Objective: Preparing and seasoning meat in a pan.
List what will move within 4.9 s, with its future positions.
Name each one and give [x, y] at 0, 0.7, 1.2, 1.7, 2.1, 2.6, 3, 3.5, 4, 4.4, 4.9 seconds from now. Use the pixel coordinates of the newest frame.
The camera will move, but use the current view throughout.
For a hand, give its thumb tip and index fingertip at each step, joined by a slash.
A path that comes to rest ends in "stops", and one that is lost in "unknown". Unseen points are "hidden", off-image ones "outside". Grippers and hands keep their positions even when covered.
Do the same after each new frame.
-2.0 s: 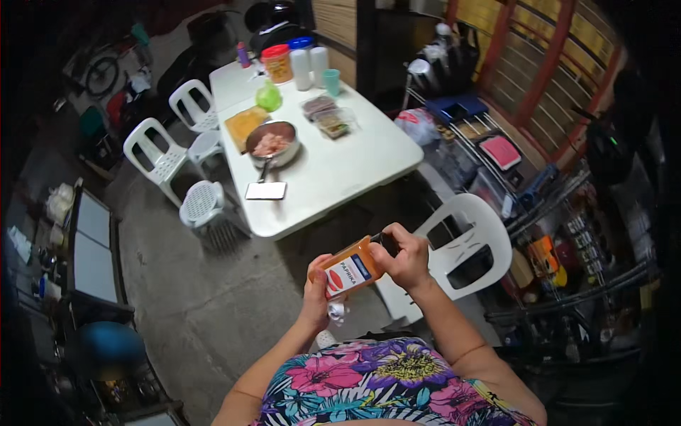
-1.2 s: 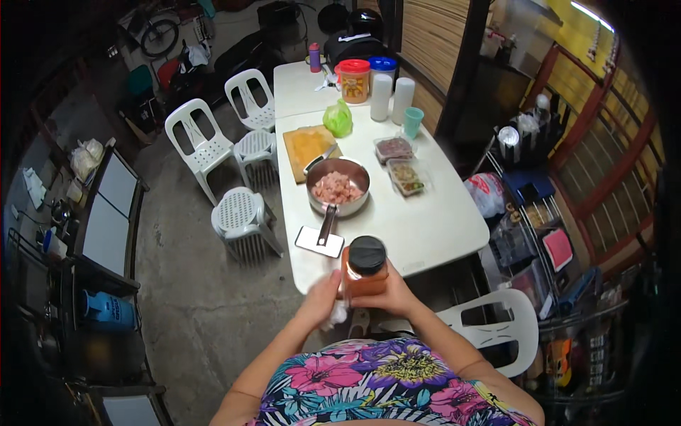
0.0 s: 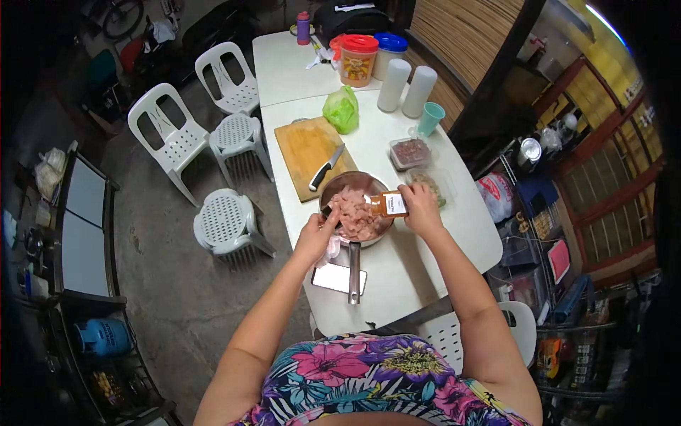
paprika bottle: [390, 204] [387, 203] [391, 204] [393, 211] [397, 208] [402, 209] [397, 240] [473, 339] [499, 410] [514, 403] [548, 379]
small black bottle cap: [327, 212] [325, 212] [327, 214] [328, 221] [332, 226] [340, 226] [378, 216] [476, 332] [516, 395] [532, 386] [555, 370]
crumpled white tissue: [331, 249] [330, 249] [331, 249] [331, 255] [333, 259] [339, 257] [363, 251] hidden hidden hidden hidden
left hand: [335, 212]/[329, 226] [334, 216]/[326, 225] [337, 220]/[326, 228] [337, 224]/[326, 233] [342, 230]/[329, 235] [350, 237]/[335, 217] [383, 233]/[378, 205] [462, 341]/[493, 327] [510, 403]/[516, 390] [533, 392]/[536, 377] [549, 385]/[559, 367]
right hand: [411, 209]/[402, 190] [411, 207]/[400, 187] [415, 213]/[405, 192] [414, 218]/[408, 194] [413, 220]/[410, 195] [400, 232]/[413, 204] [386, 261]/[402, 230] [458, 354]/[481, 323] [494, 420]/[507, 393] [510, 412]/[521, 388] [540, 386]/[556, 369]

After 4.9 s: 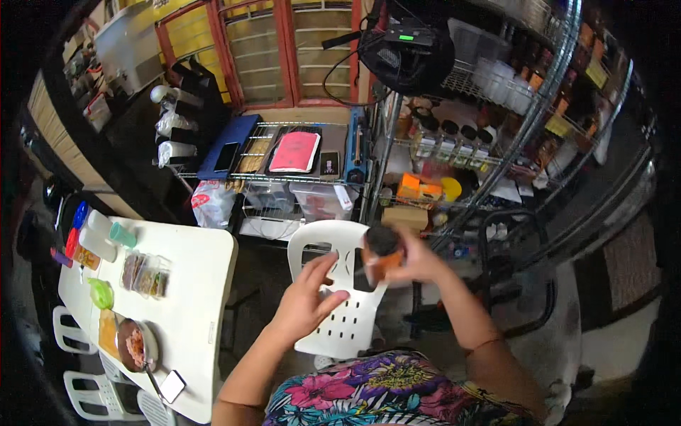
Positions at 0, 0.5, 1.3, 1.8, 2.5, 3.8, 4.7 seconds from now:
paprika bottle: [383, 259] [414, 128] [407, 134] [407, 134] hidden hidden hidden
small black bottle cap: [381, 240] [413, 125] [406, 121] [406, 121] hidden hidden hidden
unlabeled glass jar of brown spice: hidden hidden hidden [434, 119] [253, 390] [131, 351] [122, 351]
copper-colored jar lid: hidden hidden hidden [460, 125] [241, 380] [113, 348] [111, 350]
small dark spoon: hidden hidden hidden hidden hidden [138, 336] [116, 338]
crumpled white tissue: hidden hidden hidden hidden [287, 408] [139, 375] [134, 373]
left hand: [348, 294]/[336, 260] [368, 288]/[360, 278] [354, 287]/[345, 279] [372, 287]/[362, 274] [237, 385]/[259, 377] [118, 360]/[118, 352] [111, 358]/[114, 353]
right hand: [385, 277]/[389, 232] [409, 138]/[425, 114] [389, 96]/[396, 83] [457, 116]/[454, 121] [242, 389]/[226, 373] [139, 336]/[146, 331] [119, 337]/[121, 336]

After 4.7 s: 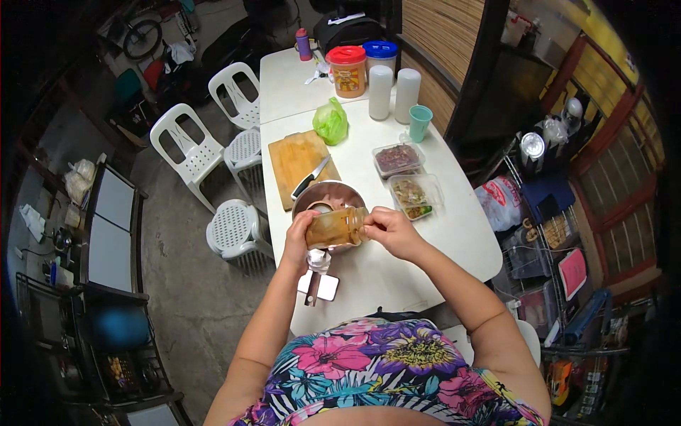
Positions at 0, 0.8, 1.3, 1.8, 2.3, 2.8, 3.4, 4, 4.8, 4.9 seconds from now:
unlabeled glass jar of brown spice: [335, 228] [293, 223] [300, 228] [327, 224] [327, 227] [330, 232] [328, 231] [327, 232] [317, 223] [312, 221]
copper-colored jar lid: [320, 209] [275, 220] [284, 218] [319, 206] [318, 209] [317, 211] [316, 213] [312, 214] [299, 209] [294, 210]
small dark spoon: [359, 224] [345, 197] [333, 204] [344, 219] [340, 223] [344, 223] [349, 226] [345, 228] [343, 225] [341, 218]
crumpled white tissue: [318, 260] [290, 257] [294, 260] [315, 258] [317, 261] [313, 266] [311, 263] [310, 264] [302, 255] [298, 253]
left hand: [308, 215]/[319, 214] [268, 223]/[281, 220] [269, 223]/[287, 222] [295, 209]/[318, 210] [297, 212]/[320, 214] [303, 214]/[323, 214] [298, 215]/[316, 218] [294, 217]/[311, 218] [286, 212]/[298, 214] [282, 213]/[294, 215]
right hand: [366, 230]/[368, 230] [364, 197]/[365, 200] [360, 202]/[362, 201] [354, 219]/[354, 216] [349, 223]/[349, 220] [365, 230]/[359, 223] [358, 232]/[360, 229] [355, 232]/[355, 225] [355, 223]/[359, 229] [357, 217]/[363, 223]

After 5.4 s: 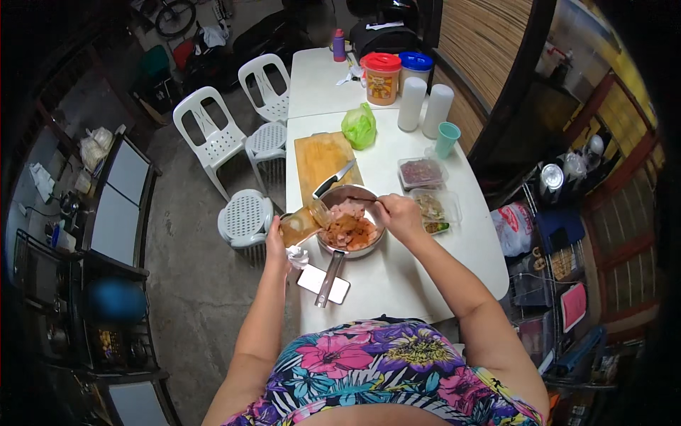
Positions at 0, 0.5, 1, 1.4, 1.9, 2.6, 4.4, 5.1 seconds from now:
unlabeled glass jar of brown spice: [303, 224] [320, 227] [326, 235] [335, 227] [343, 233] [346, 230] [327, 212] [319, 215]
copper-colored jar lid: [286, 217] [325, 203] [339, 206] [328, 201] [330, 206] [334, 209] [300, 193] [294, 201]
small dark spoon: [362, 199] [360, 222] [355, 223] [351, 224] [350, 230] [352, 229] hidden [381, 216]
crumpled white tissue: [297, 257] [322, 259] [331, 265] [325, 261] [326, 264] [328, 264] hidden [300, 246]
left hand: [276, 218]/[293, 219] [296, 215]/[320, 209] [309, 216]/[333, 211] [304, 216]/[324, 209] [311, 218]/[326, 215] [315, 216]/[331, 215] [309, 197]/[302, 195] [297, 204]/[299, 205]
right hand: [379, 207]/[380, 206] [394, 221]/[396, 218] [354, 245]/[353, 239] [361, 228]/[363, 224] [370, 230]/[371, 228] [371, 226]/[372, 227] unknown

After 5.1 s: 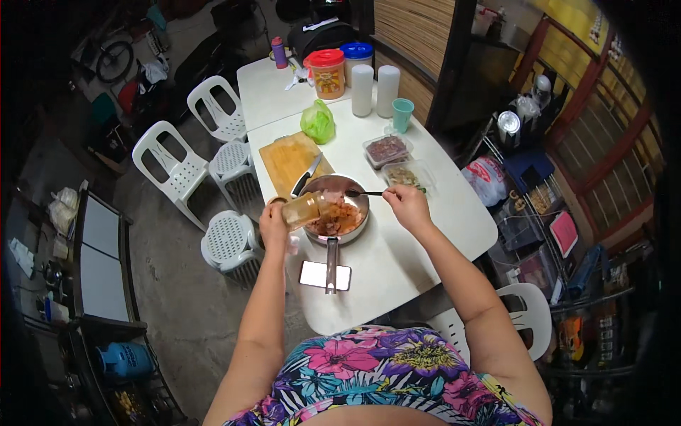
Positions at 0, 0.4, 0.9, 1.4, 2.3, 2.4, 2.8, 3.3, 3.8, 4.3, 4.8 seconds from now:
unlabeled glass jar of brown spice: [303, 210] [340, 229] [474, 353] [504, 414] [573, 357] [598, 340] [624, 302] hidden hidden hidden hidden
copper-colored jar lid: [276, 203] [340, 265] [451, 359] [529, 414] [582, 365] [602, 355] hidden hidden hidden hidden hidden
small dark spoon: [363, 193] [377, 219] [482, 350] hidden hidden hidden hidden hidden hidden hidden hidden
spice jar with red label: hidden hidden hidden hidden hidden hidden hidden hidden hidden [628, 321] [520, 380]
wide black jar lid: hidden hidden hidden hidden hidden hidden hidden hidden hidden [631, 332] [541, 372]
crumpled white tissue: [293, 245] [332, 263] [450, 384] [470, 425] hidden hidden hidden hidden hidden hidden [499, 402]
left hand: [280, 205]/[281, 206] [311, 223]/[327, 220] [466, 337]/[485, 343] [498, 395]/[501, 404] [557, 380]/[568, 342] [561, 372]/[565, 339] [554, 355]/[552, 351] [545, 350]/[541, 347] [550, 345]/[545, 344] [547, 353]/[543, 351] [510, 379]/[506, 361]
right hand: [386, 195]/[388, 195] [397, 220]/[398, 219] [504, 353]/[497, 341] [524, 419]/[537, 401] [592, 358]/[587, 353] [610, 351]/[605, 346] [627, 304]/[632, 307] [620, 279]/[626, 271] [613, 291]/[617, 286] [630, 324]/[632, 328] [534, 379]/[544, 363]

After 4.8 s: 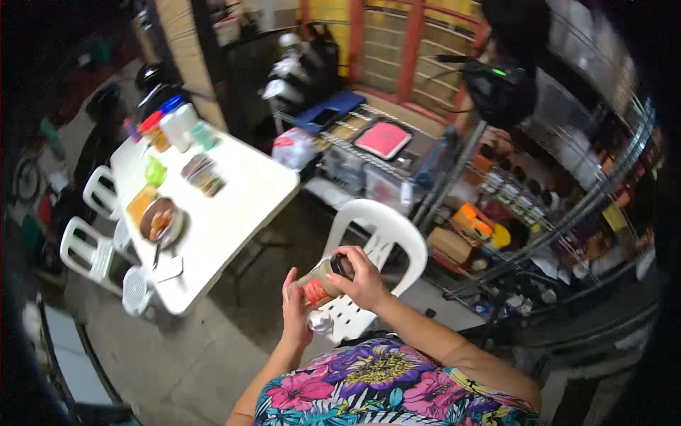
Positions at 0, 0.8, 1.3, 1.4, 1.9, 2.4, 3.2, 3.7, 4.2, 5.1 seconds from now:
spice jar with red label: [318, 285] [193, 327] [165, 249] [162, 242] [147, 225] [136, 219] [140, 220] [137, 235] [136, 237] [143, 230]
wide black jar lid: [340, 266] [204, 249] [152, 239] [150, 233] [137, 222] [128, 216] hidden hidden hidden hidden
small white plastic spoon: hidden [194, 325] [160, 265] [154, 251] [138, 206] [143, 206] [148, 207] [149, 204] [133, 202] [147, 216]
crumpled white tissue: [320, 322] [208, 357] [168, 277] [164, 269] [148, 250] [137, 243] [140, 243] [141, 256] [140, 259] [144, 252]
left hand: [294, 286]/[298, 272] [170, 323]/[182, 311] [145, 252]/[155, 244] [144, 245]/[153, 236] [129, 228]/[141, 224] [122, 221]/[131, 216] [127, 224]/[137, 220] [125, 241]/[135, 235] [124, 244]/[134, 239] [130, 233]/[140, 230]
right hand: [332, 277]/[338, 254] [183, 307]/[178, 300] [165, 236]/[161, 230] [169, 227]/[161, 223] [147, 203]/[141, 200] [138, 203]/[134, 201] [151, 202]/[152, 202] [158, 196]/[158, 196] [143, 195]/[142, 193] [150, 210]/[151, 210]

